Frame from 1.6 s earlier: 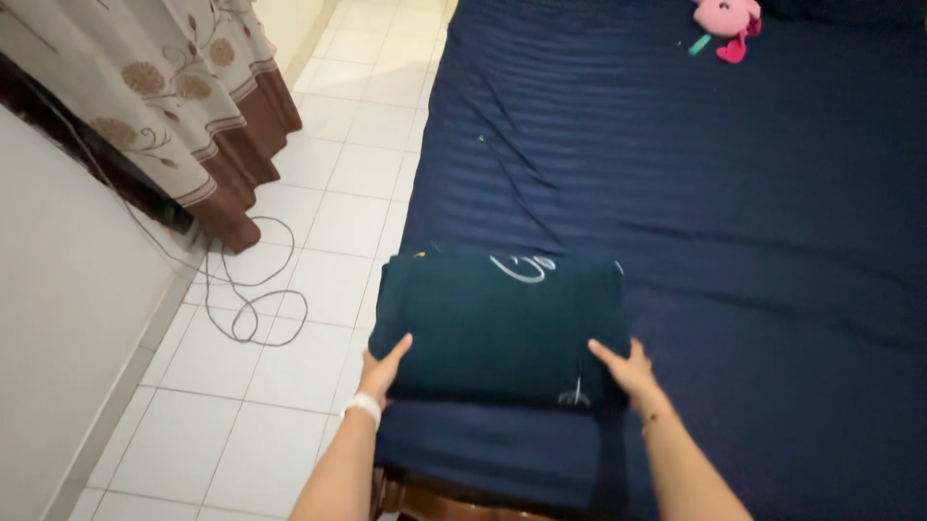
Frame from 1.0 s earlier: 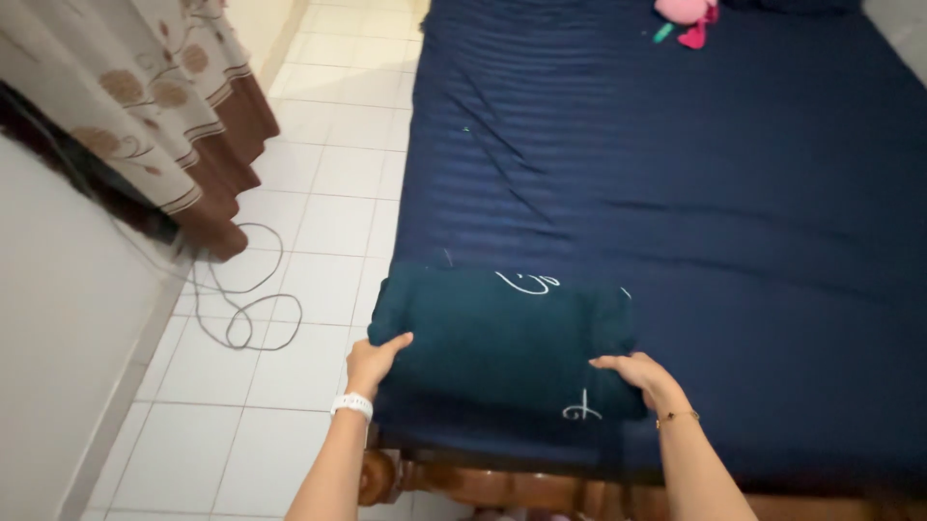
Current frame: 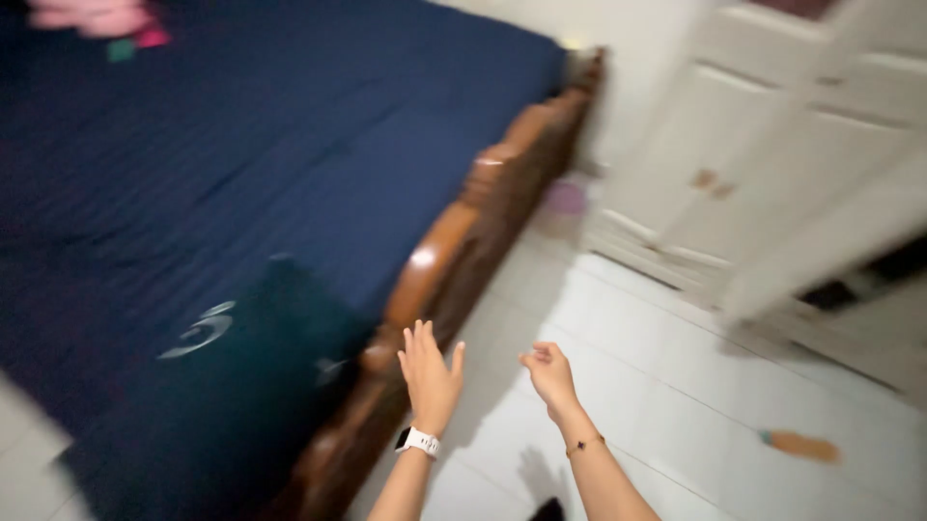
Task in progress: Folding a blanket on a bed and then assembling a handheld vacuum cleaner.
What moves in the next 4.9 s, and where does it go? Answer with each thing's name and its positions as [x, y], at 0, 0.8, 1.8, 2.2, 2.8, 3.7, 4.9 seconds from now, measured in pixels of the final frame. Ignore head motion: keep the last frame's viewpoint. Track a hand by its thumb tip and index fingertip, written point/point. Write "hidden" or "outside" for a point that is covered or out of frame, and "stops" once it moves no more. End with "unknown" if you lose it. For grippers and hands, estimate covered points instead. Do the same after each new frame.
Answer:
left hand: [462, 347]/[426, 323] outside outside outside outside outside outside
right hand: [522, 355]/[533, 345] outside outside outside outside outside outside

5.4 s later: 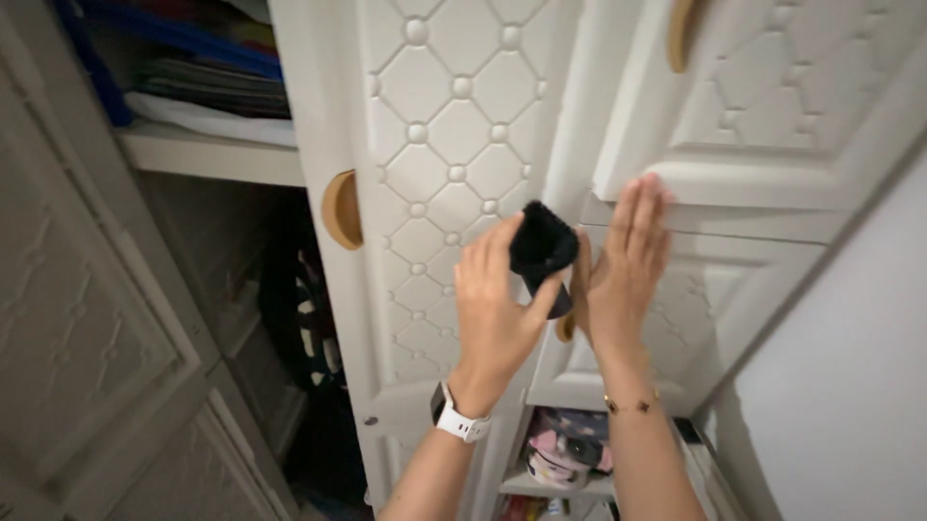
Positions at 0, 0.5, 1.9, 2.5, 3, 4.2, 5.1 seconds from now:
black vacuum brush attachment: [543, 253] [334, 321] outside [94, 333] [103, 308] [268, 338] [360, 382]
white patterned medium cabinet door: [775, 80] [613, 169] hidden hidden hidden hidden hidden
tall white wardrobe door: [80, 289] [80, 289] [140, 252] [176, 265] [137, 238] stops
small white cabinet door: [702, 470] [702, 470] [702, 470] [702, 470] [702, 470] [471, 392] [379, 261]
left hand: [557, 271]/[513, 214] [472, 321]/[418, 264] [202, 391]/[237, 313] [302, 349]/[310, 294] [315, 350]/[307, 302] [358, 411]/[368, 343] [384, 449]/[403, 407]
right hand: [578, 231]/[636, 182] [529, 260]/[569, 220] [327, 332]/[334, 285] [296, 309]/[292, 274] [384, 380]/[396, 341] [430, 403]/[445, 381] [436, 468]/[459, 463]

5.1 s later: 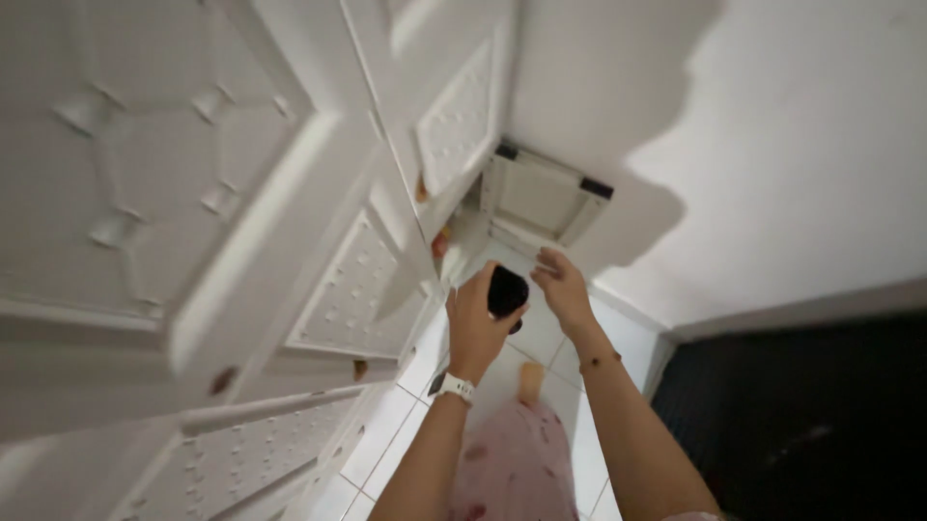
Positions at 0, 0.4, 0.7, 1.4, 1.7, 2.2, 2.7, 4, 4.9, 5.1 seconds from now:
black vacuum brush attachment: [507, 294] [511, 323] [506, 321] [517, 307] [516, 288] [493, 302] [486, 304] [518, 302] [434, 415] [447, 423]
orange bottle with teal cap: [530, 382] [530, 382] [530, 382] [530, 382] [530, 382] [530, 382] [526, 231] [623, 321] outside outside
small white cabinet door: [543, 198] [543, 198] [543, 198] [543, 198] [543, 198] [543, 198] [543, 198] [579, 235] [458, 361] [481, 394]
left hand: [531, 310]/[499, 265] [529, 332]/[502, 292] [520, 330]/[493, 296] [531, 317]/[510, 293] [530, 297]/[504, 269] [507, 312]/[480, 286] [498, 311]/[467, 287] [532, 316]/[499, 270] [456, 421]/[418, 388] [470, 432]/[436, 398]
right hand: [538, 273]/[541, 249] [544, 325]/[554, 302] [536, 340]/[550, 314] [553, 356]/[569, 359] [533, 325]/[544, 289] [514, 277]/[508, 243] [526, 287]/[519, 279] [620, 236]/[643, 223] [510, 323]/[492, 314] [528, 375]/[512, 358]

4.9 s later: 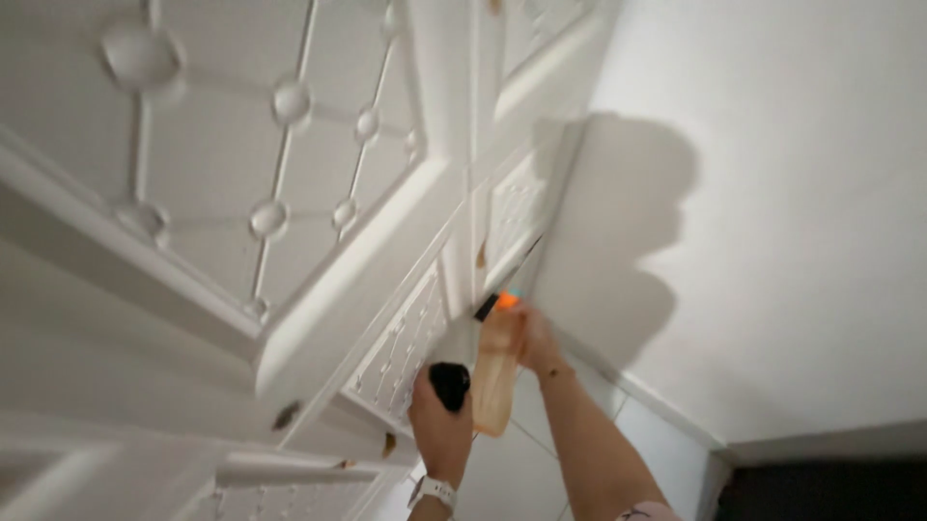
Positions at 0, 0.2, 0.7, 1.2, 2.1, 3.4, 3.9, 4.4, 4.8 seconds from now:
black vacuum brush attachment: [449, 385] [461, 395] outside outside hidden hidden hidden hidden hidden
orange bottle with teal cap: [497, 368] [528, 420] outside hidden hidden hidden hidden hidden hidden
small white cabinet door: [466, 340] [489, 367] hidden hidden hidden hidden hidden hidden hidden
left hand: [469, 389]/[433, 363] [483, 402]/[450, 374] outside outside unknown
right hand: [510, 308]/[494, 304] [532, 353]/[516, 343] outside unknown

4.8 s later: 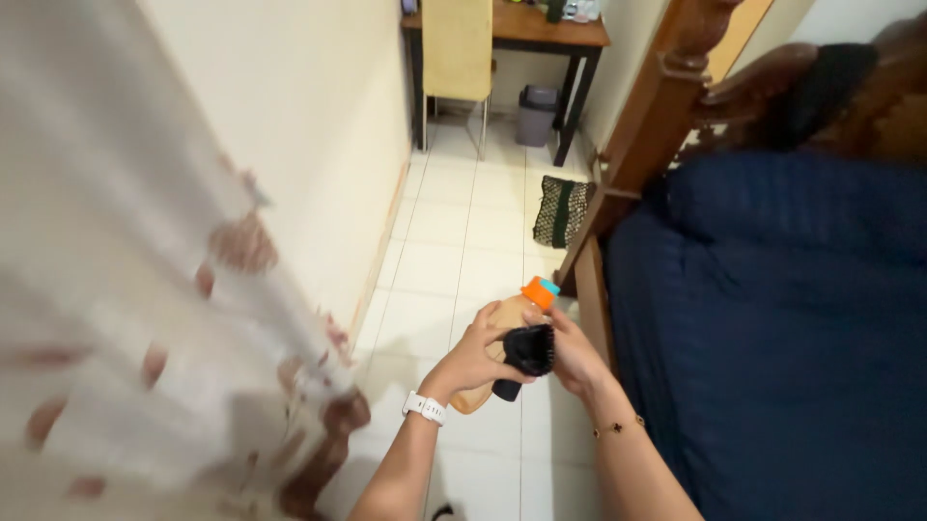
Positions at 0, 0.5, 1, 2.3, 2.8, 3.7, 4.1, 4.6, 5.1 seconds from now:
black vacuum brush attachment: [526, 355] [537, 202] [525, 116] outside outside [526, 99] [441, 152] [453, 333] outside
orange bottle with teal cap: [501, 340] [519, 192] [512, 112] outside outside hidden hidden hidden hidden
left hand: [527, 379]/[523, 330] [534, 214]/[538, 193] [525, 125]/[527, 115] outside outside [518, 104]/[542, 98] [437, 157]/[454, 166] [446, 326]/[461, 345] outside
right hand: [534, 310]/[525, 305] [542, 167]/[539, 172] [533, 85]/[527, 96] outside outside [527, 85]/[533, 104] [447, 129]/[444, 153] [450, 299]/[444, 334] outside

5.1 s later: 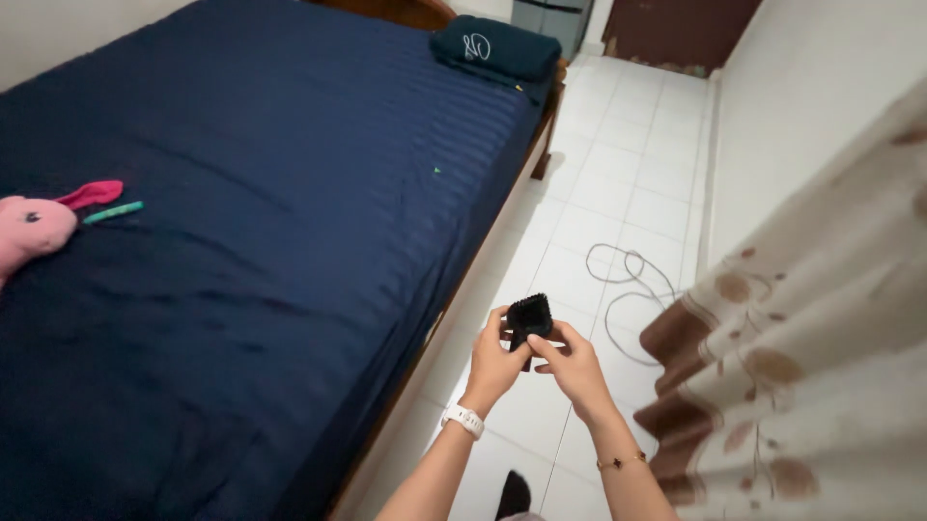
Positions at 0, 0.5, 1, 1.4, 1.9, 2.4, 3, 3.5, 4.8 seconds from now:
black vacuum brush attachment: [529, 321] [507, 189] [479, 149] [472, 154] hidden hidden hidden hidden hidden
cream and brown floral curtain: [804, 362] [804, 362] [804, 362] [804, 362] [804, 362] outside outside outside outside
left hand: [536, 339]/[517, 311] [512, 197]/[492, 181] [487, 153]/[470, 154] [472, 161]/[451, 158] [688, 117]/[677, 99] [916, 212]/[926, 213] outside outside [834, 191]/[828, 192]
right hand: [533, 338]/[533, 325] [524, 188]/[524, 184] [536, 128]/[535, 129] [562, 118]/[562, 121] [765, 137]/[777, 135] outside outside outside [889, 128]/[877, 137]

